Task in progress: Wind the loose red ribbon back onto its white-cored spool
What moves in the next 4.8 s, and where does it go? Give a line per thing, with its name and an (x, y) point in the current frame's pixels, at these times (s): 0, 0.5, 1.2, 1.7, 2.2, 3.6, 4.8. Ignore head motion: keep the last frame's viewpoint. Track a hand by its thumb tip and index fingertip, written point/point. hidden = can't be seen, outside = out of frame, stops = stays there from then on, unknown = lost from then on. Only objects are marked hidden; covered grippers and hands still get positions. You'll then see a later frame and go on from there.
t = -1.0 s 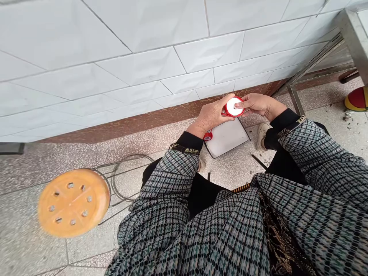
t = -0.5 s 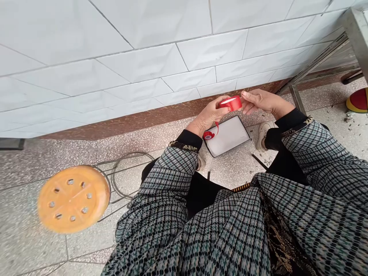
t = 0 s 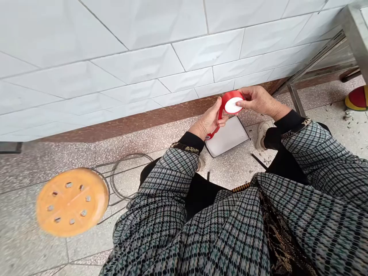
red ribbon spool with white core: (232, 103) (240, 94) (239, 97) (236, 94) (237, 97) (232, 95) (226, 105)
left hand: (223, 93)/(234, 108) (230, 104)/(228, 91) (226, 96)/(231, 92) (237, 107)/(229, 87) (222, 96)/(224, 96) (236, 104)/(228, 95) (221, 94)/(229, 108)
right hand: (231, 107)/(234, 102) (239, 99)/(243, 93) (236, 99)/(240, 96) (232, 91)/(236, 94) (235, 96)/(239, 98) (229, 90)/(235, 96) (228, 105)/(231, 94)

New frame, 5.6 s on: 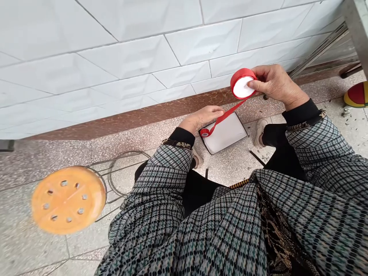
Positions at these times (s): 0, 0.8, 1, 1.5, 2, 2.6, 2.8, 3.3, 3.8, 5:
red ribbon spool with white core: (244, 84) (239, 80) (239, 82) (237, 83) (241, 78) (242, 79) (240, 85) (237, 101) (239, 112) (238, 121)
left hand: (224, 112)/(224, 117) (234, 98)/(236, 88) (231, 86)/(236, 80) (239, 96)/(242, 95) (240, 100)/(239, 97) (235, 101)/(229, 103) (231, 101)/(225, 102) (230, 109)/(222, 108) (234, 116)/(234, 106) (229, 117)/(221, 118)
right hand: (244, 85)/(246, 85) (239, 80)/(239, 80) (237, 82)/(239, 81) (234, 78)/(237, 84) (238, 73)/(240, 80) (239, 74)/(244, 81) (234, 81)/(241, 86) (230, 97)/(241, 98) (232, 108)/(242, 109) (236, 115)/(242, 118)

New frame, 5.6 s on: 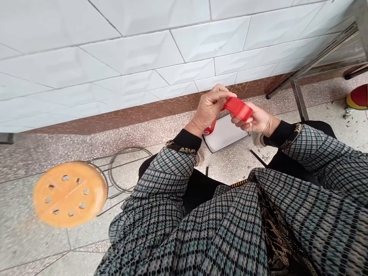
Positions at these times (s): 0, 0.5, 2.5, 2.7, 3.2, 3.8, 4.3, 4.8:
red ribbon spool with white core: (239, 109) (235, 102) (230, 98) (231, 101) (241, 94) (241, 91) (240, 92) (238, 105)
left hand: (230, 99)/(234, 100) (231, 102)/(238, 97) (219, 94)/(229, 109) (223, 92)/(228, 108) (235, 101)/(237, 110) (233, 109)/(227, 115) (235, 110)/(225, 117) (233, 113)/(226, 117)
right hand: (235, 105)/(235, 110) (230, 101)/(231, 104) (230, 102)/(232, 114) (233, 110)/(222, 91) (241, 103)/(237, 94) (241, 93)/(240, 92) (235, 93)/(240, 93) (240, 108)/(239, 102)

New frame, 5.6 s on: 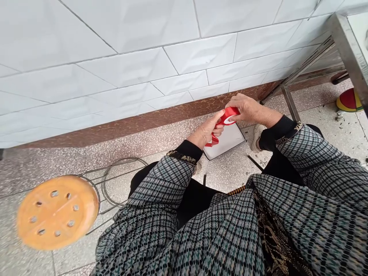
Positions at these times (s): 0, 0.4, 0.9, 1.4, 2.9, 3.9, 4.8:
red ribbon spool with white core: (230, 116) (225, 107) (234, 101) (234, 115) (234, 102) (232, 120) (226, 104)
left hand: (226, 106)/(221, 120) (219, 99)/(224, 116) (227, 113)/(224, 120) (228, 106)/(221, 121) (229, 115)/(224, 118) (236, 115)/(223, 124) (219, 96)/(227, 108)
right hand: (228, 119)/(226, 114) (222, 113)/(221, 106) (231, 107)/(230, 100) (237, 116)/(235, 115) (229, 105)/(229, 103) (234, 120)/(233, 117) (220, 107)/(219, 102)

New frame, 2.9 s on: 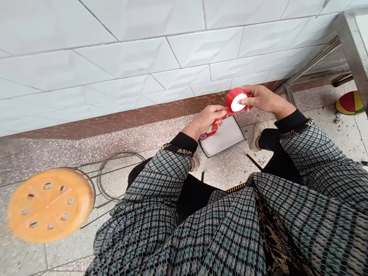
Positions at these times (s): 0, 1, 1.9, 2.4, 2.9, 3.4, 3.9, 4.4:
red ribbon spool with white core: (236, 100) (233, 118) (228, 101) (229, 100) (230, 106) (235, 96) (237, 107) (233, 112)
left hand: (230, 112)/(225, 115) (237, 113)/(224, 121) (222, 92)/(228, 105) (220, 91)/(231, 106) (228, 95)/(230, 112) (234, 112)/(228, 115) (232, 109)/(226, 115) (233, 105)/(225, 117)
right hand: (231, 102)/(231, 100) (235, 118)/(234, 115) (223, 104)/(220, 99) (228, 107)/(227, 94) (226, 112)/(226, 103) (236, 101)/(233, 94) (235, 112)/(234, 106) (231, 115)/(228, 110)

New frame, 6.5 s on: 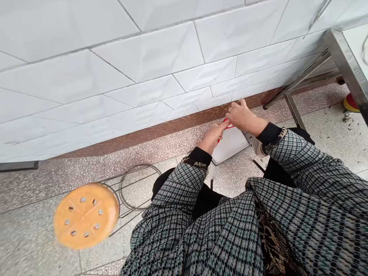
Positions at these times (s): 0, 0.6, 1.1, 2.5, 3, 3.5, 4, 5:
red ribbon spool with white core: (229, 123) (226, 119) (224, 115) (220, 118) (220, 118) (223, 118) (223, 119) (235, 110)
right hand: (231, 117)/(229, 120) (225, 120)/(224, 117) (223, 119)/(222, 112) (225, 117)/(225, 112) (225, 116)/(224, 111) (224, 116)/(221, 115) (223, 120)/(220, 112) (234, 114)/(232, 109)

